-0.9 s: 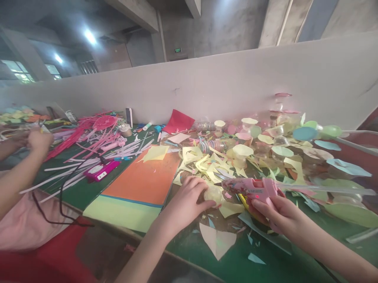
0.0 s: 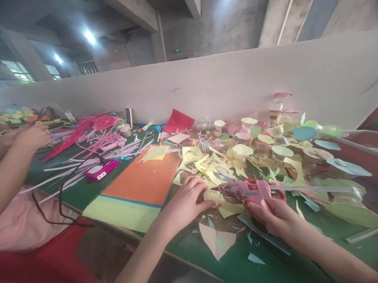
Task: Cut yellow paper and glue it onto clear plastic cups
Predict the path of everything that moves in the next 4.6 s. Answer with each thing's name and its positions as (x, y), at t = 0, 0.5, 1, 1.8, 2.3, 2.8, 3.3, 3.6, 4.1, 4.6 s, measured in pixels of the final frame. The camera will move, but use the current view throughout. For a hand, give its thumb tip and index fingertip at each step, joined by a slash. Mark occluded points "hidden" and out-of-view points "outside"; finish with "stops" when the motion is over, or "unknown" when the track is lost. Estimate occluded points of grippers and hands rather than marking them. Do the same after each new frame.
right hand: (247, 202)/(256, 217) (247, 201)/(255, 217) (248, 200)/(260, 218) (249, 201)/(261, 217) (248, 203)/(267, 218) (248, 203)/(269, 219) (249, 201)/(261, 217) (249, 201)/(257, 218) (248, 201)/(259, 219) (248, 202)/(263, 220)

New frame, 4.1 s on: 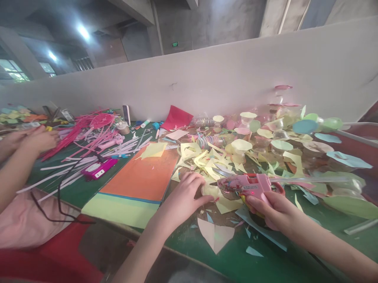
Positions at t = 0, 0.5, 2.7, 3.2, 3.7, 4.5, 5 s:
pink hot glue gun: (254, 186) (255, 186) (304, 215) (310, 216) stops
clear plastic cup with colored rim: hidden hidden hidden hidden hidden (195, 140) (212, 156)
left hand: (214, 197)/(208, 192) (213, 196)/(206, 192) (202, 146)/(199, 138) (203, 145)/(201, 138) (202, 146)/(202, 137) (195, 137)/(195, 131) (224, 161)/(222, 150)
right hand: (246, 195)/(257, 213) (246, 196)/(261, 214) (289, 199)/(275, 183) (256, 160)/(253, 164) (254, 164)/(252, 169) (252, 166)/(250, 170) (239, 174)/(232, 155)

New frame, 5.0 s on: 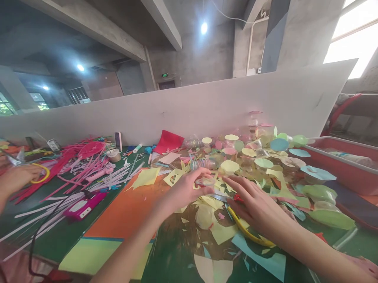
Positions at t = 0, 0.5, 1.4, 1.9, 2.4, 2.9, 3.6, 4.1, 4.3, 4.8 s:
clear plastic cup with colored rim: (204, 183) (199, 197) (199, 203) (199, 205) (200, 206) (202, 204) stops
left hand: (215, 189)/(212, 176) (207, 208)/(203, 187) (204, 212)/(203, 201) (204, 212)/(194, 213) (204, 218)/(202, 206) (195, 205)/(201, 207) (194, 202)/(199, 207) (192, 203)/(199, 207) (191, 203)/(198, 209) (192, 200)/(201, 197)
right hand: (230, 200)/(222, 181) (227, 212)/(205, 198) (234, 218)/(203, 204) (234, 216)/(204, 208) (240, 221)/(205, 208) (239, 220)/(204, 206) (238, 221)/(204, 206) (239, 220)/(205, 207) (236, 219)/(204, 208) (236, 218)/(204, 205)

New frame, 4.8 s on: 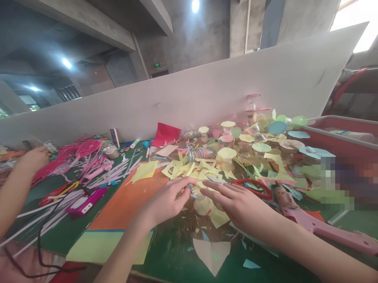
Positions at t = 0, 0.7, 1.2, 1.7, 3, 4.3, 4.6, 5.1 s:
left hand: (188, 189)/(197, 185) (188, 184)/(193, 187) (187, 181)/(188, 185) (182, 176)/(184, 179) (192, 185)/(202, 177) (190, 184)/(200, 177) (168, 168)/(171, 161) (152, 174)/(151, 173)
right hand: (232, 203)/(200, 193) (232, 201)/(201, 191) (230, 200)/(202, 189) (231, 203)/(202, 191) (231, 200)/(200, 193) (236, 208)/(200, 192) (239, 211)/(201, 190) (234, 199)/(204, 183)

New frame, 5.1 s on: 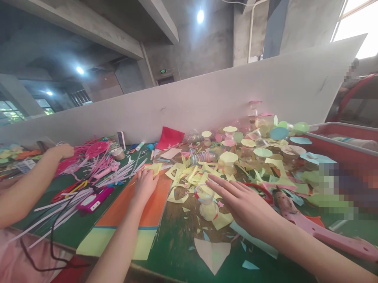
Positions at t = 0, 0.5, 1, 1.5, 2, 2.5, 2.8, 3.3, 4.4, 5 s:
yellow paper piece: (152, 169) (186, 155) (208, 168) (212, 169) (208, 169) (209, 169) (211, 165) (215, 162) (219, 155) (212, 162)
left hand: (157, 175)/(156, 174) (180, 155)/(181, 156) (204, 167)/(207, 169) (206, 170)/(206, 169) (202, 166)/(202, 173) (202, 169)/(202, 172) (204, 170)/(203, 174) (204, 168)/(201, 173) (208, 167)/(203, 173) (201, 163)/(203, 162)
right hand: (235, 201)/(206, 184) (230, 178)/(220, 168) (212, 172)/(211, 168) (219, 167)/(216, 166) (219, 170)/(215, 173) (219, 171)/(227, 181) (222, 168)/(229, 178) (224, 164)/(222, 163) (232, 156)/(234, 169) (235, 155)/(233, 170)

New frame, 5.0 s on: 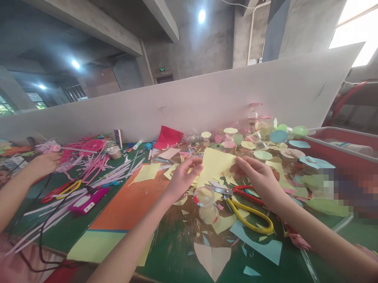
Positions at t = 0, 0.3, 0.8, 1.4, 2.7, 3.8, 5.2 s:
yellow paper piece: (214, 164) (211, 169) (211, 166) (216, 175) (222, 174) (223, 174) (225, 175)
left hand: (202, 165)/(203, 163) (204, 166)/(205, 161) (205, 167)/(204, 161) (206, 166)/(207, 169) (216, 179)/(214, 184) (215, 178)/(213, 183) (222, 181)/(214, 187)
right hand: (237, 158)/(234, 173) (232, 162)/(232, 179) (225, 177)/(219, 162) (227, 180)/(216, 175) (226, 168)/(225, 168) (231, 162)/(236, 178) (232, 164)/(235, 177)

